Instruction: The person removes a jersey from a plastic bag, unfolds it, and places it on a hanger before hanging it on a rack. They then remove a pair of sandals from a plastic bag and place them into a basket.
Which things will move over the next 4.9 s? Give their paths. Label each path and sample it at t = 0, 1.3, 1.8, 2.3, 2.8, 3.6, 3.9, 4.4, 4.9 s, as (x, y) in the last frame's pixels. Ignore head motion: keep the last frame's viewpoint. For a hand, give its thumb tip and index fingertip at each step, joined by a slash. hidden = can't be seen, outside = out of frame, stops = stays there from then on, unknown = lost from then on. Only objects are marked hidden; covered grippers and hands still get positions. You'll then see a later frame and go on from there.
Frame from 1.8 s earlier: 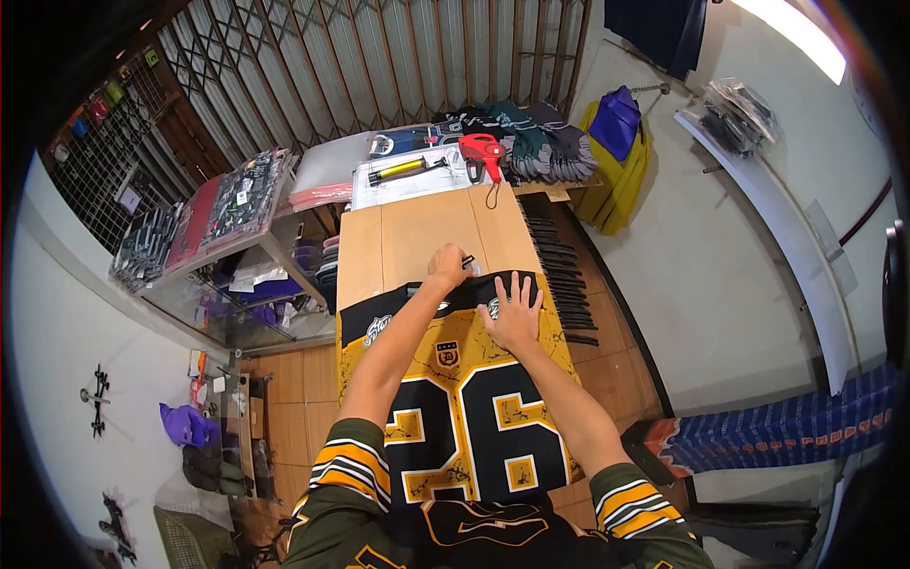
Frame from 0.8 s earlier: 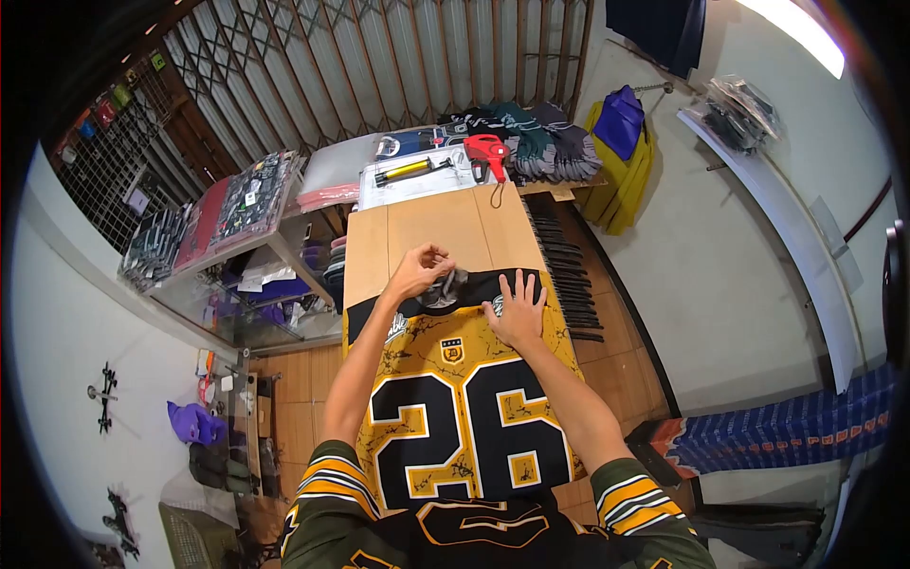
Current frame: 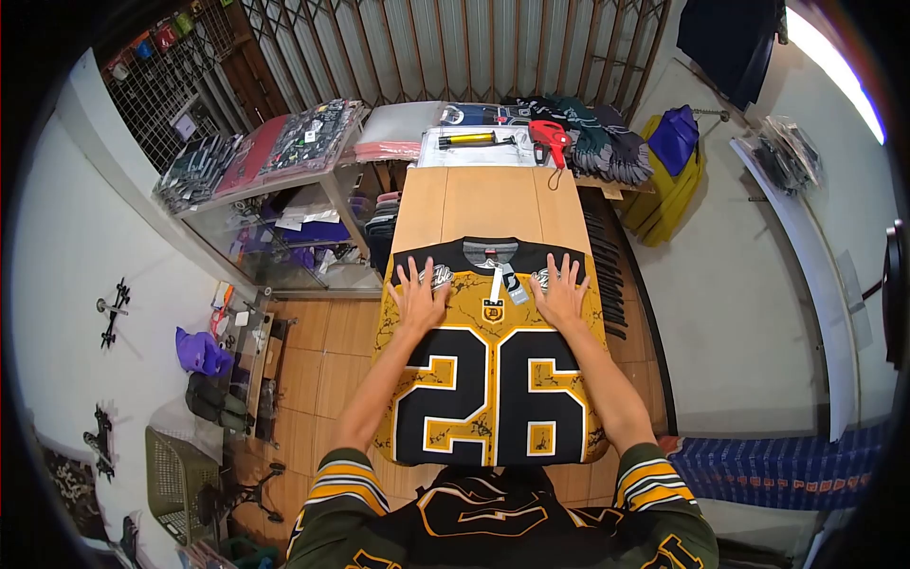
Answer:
black M&S hanger: (614, 334) (614, 334) (594, 328) (607, 336) (697, 387) (609, 432) (572, 385) (571, 262) (531, 234)
left hand: (447, 286)/(428, 260) (665, 351)/(654, 341) (586, 322)/(579, 335) (610, 328)/(599, 334) (668, 437)/(663, 424) (518, 492)/(525, 487) (477, 428)/(480, 421) (455, 273)/(456, 266) (441, 247)/(434, 233)
right hand: (532, 282)/(553, 257) (642, 361)/(637, 364) (618, 329)/(608, 338) (640, 331)/(631, 335) (731, 367)/(724, 370) (685, 430)/(673, 428) (624, 407)/(633, 404) (595, 288)/(600, 280) (554, 255)/(560, 248)

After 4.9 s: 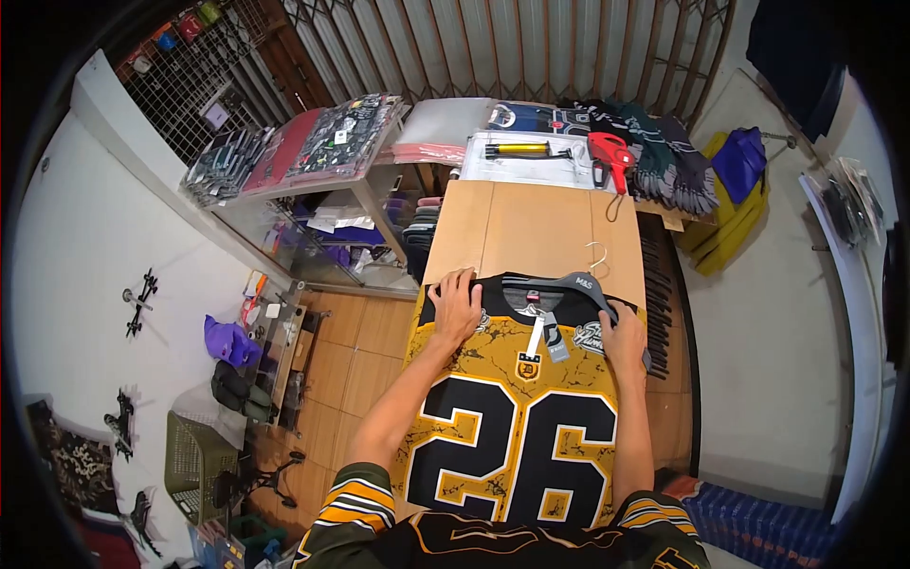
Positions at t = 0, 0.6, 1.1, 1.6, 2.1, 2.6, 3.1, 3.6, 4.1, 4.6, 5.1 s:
yellow and black number 26 jersey: (523, 401) (521, 401) (521, 400) (523, 400) (521, 399) (522, 396) (523, 397) (516, 431) (480, 560) outside outside
black M&S hanger: (582, 283) (500, 286) (509, 288) (504, 285) (536, 281) (533, 270) (533, 268) (541, 307) (521, 527) outside hidden
left hand: (478, 288)/(471, 270) (489, 293)/(479, 273) (520, 305)/(514, 281) (515, 298)/(507, 277) (546, 291)/(541, 264) (502, 284)/(487, 256) (473, 292)/(465, 281) (445, 348)/(439, 335) (388, 544)/(379, 529) outside unknown
right hand: (605, 312)/(613, 303) (525, 308)/(528, 298) (572, 304)/(583, 296) (596, 335)/(604, 330) (562, 354)/(571, 349) (586, 331)/(596, 319) (591, 308)/(601, 297) (617, 360)/(628, 345) (600, 568)/(618, 565) unknown

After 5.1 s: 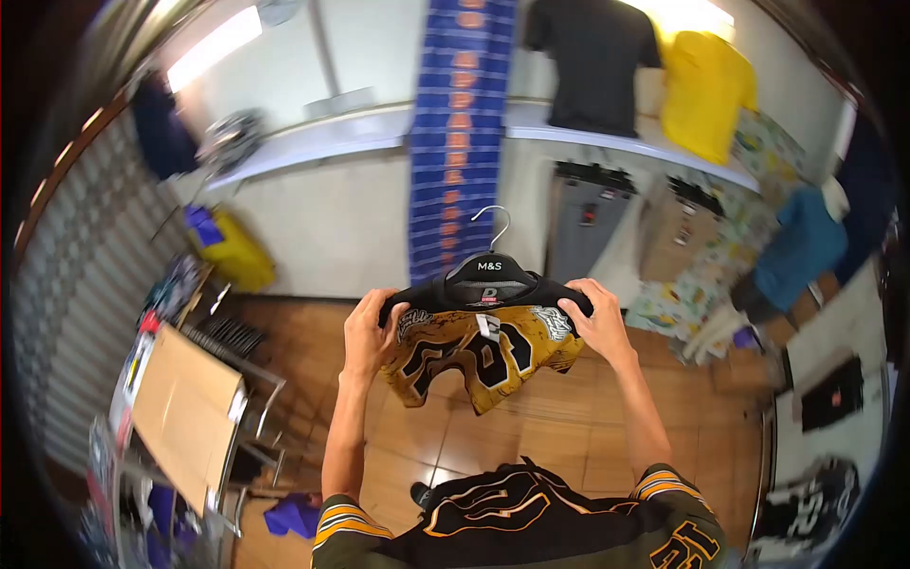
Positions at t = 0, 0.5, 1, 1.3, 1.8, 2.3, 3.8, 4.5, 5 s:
yellow and black number 26 jersey: (481, 346) (671, 346) (733, 379) (753, 412) (780, 455) (800, 474) (818, 516) (800, 522) (800, 522)
black M&S hanger: (489, 266) (728, 290) (793, 351) (808, 405) (826, 447) (841, 468) hidden hidden hidden
left hand: (402, 302)/(394, 292) (679, 265)/(679, 256) (770, 312)/(771, 308) (802, 359)/(804, 356) (829, 407)/(828, 405) (845, 433)/(845, 432) unknown
right hand: (564, 301)/(571, 288) (750, 347)/(756, 344) (795, 398)/(799, 400) (798, 444)/(801, 448) (814, 481)/(816, 485) (833, 494)/(834, 496) unknown

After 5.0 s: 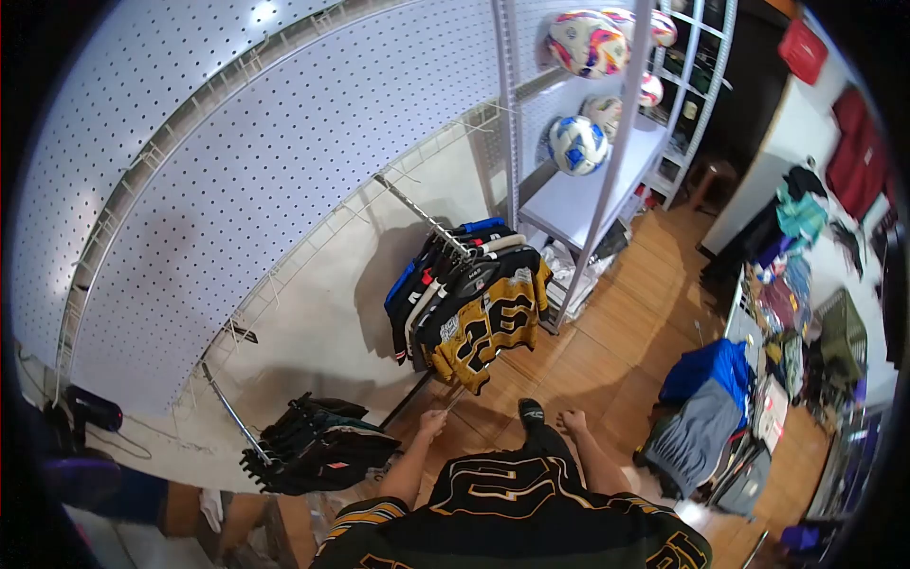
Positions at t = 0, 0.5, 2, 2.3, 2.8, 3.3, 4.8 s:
left hand: (447, 411)/(447, 415) (445, 489)/(443, 500) (632, 566)/(626, 568) outside outside (720, 564)/(712, 568) (794, 515)/(791, 519)
right hand: (560, 413)/(558, 412) (573, 505)/(570, 504) outside outside outside outside (854, 412)/(856, 401)

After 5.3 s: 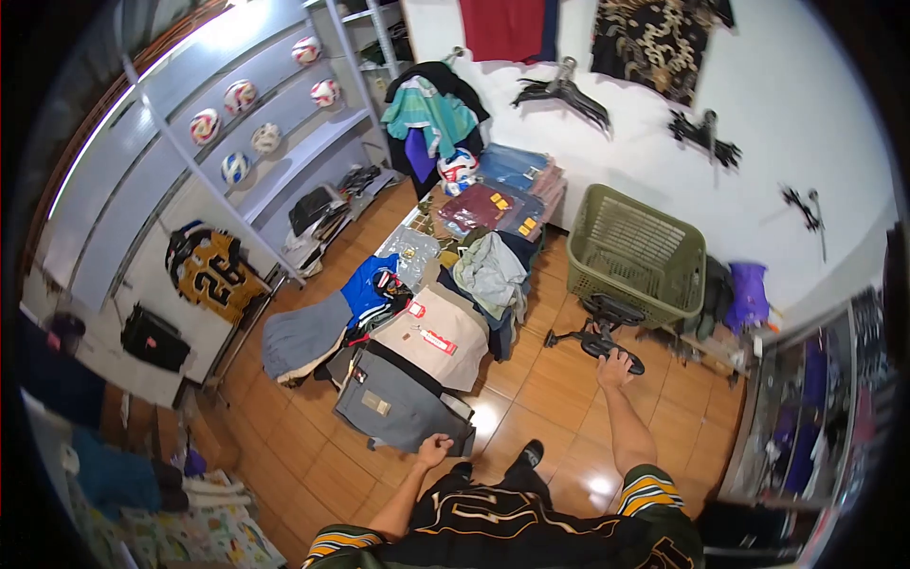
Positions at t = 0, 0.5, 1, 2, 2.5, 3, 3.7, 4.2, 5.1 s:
green basket trolley: (636, 257) (612, 347) (574, 462) outside outside outside outside outside outside
left hand: (451, 441)/(446, 438) (450, 477)/(453, 469) outside/(479, 561) outside (269, 540)/(274, 545) (256, 488)/(259, 492) (288, 501)/(293, 505) (302, 558)/(305, 562) outside
right hand: (600, 358)/(612, 352) (555, 480)/(568, 472) outside outside (263, 556)/outside (238, 501)/(244, 505) (262, 490)/(268, 493) (264, 540)/(270, 544) outside

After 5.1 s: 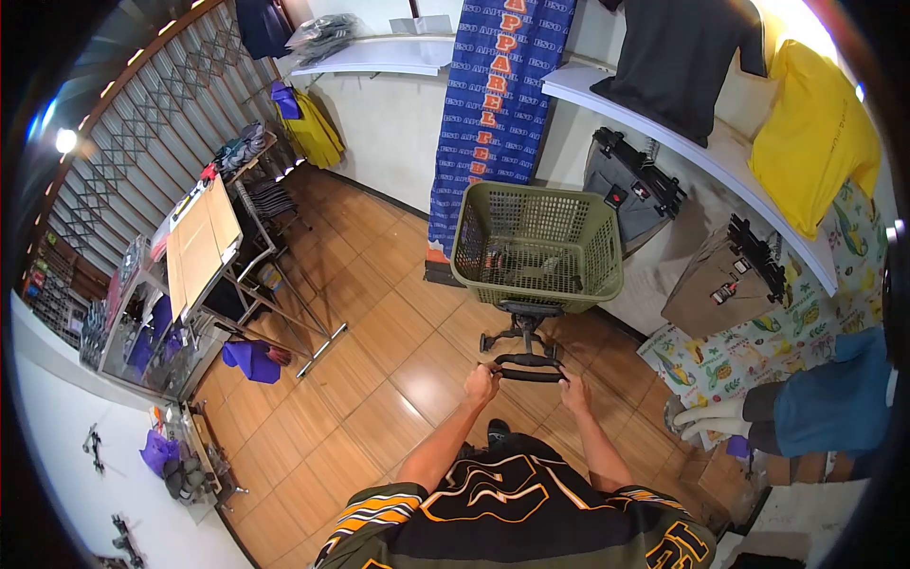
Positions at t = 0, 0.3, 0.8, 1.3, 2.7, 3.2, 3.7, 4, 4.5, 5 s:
green basket trolley: (536, 248) (539, 246) (555, 235) stops
dark sandals in clear plastic bag: (321, 28) (321, 28) (321, 28) (321, 28) (321, 28) (321, 31) (328, 32) (329, 33) (333, 27) (321, 88)
left hand: (501, 374)/(499, 366) (498, 374)/(495, 361) (395, 368)/(391, 358) (346, 356)/(345, 353) (290, 98)/(291, 96) (297, 23)/(292, 25) (310, 23)/(303, 24) (310, 24)/(305, 23) (309, 23)/(304, 22) (293, 93)/(293, 91)
right hand: (562, 382)/(564, 367) (560, 379)/(572, 364) (563, 388)/(546, 385) (548, 393)/(537, 384) (320, 89)/(322, 91) (327, 18)/(339, 18) (328, 20)/(333, 24) (328, 20)/(333, 24) (328, 18)/(336, 20) (312, 79)/(324, 69)

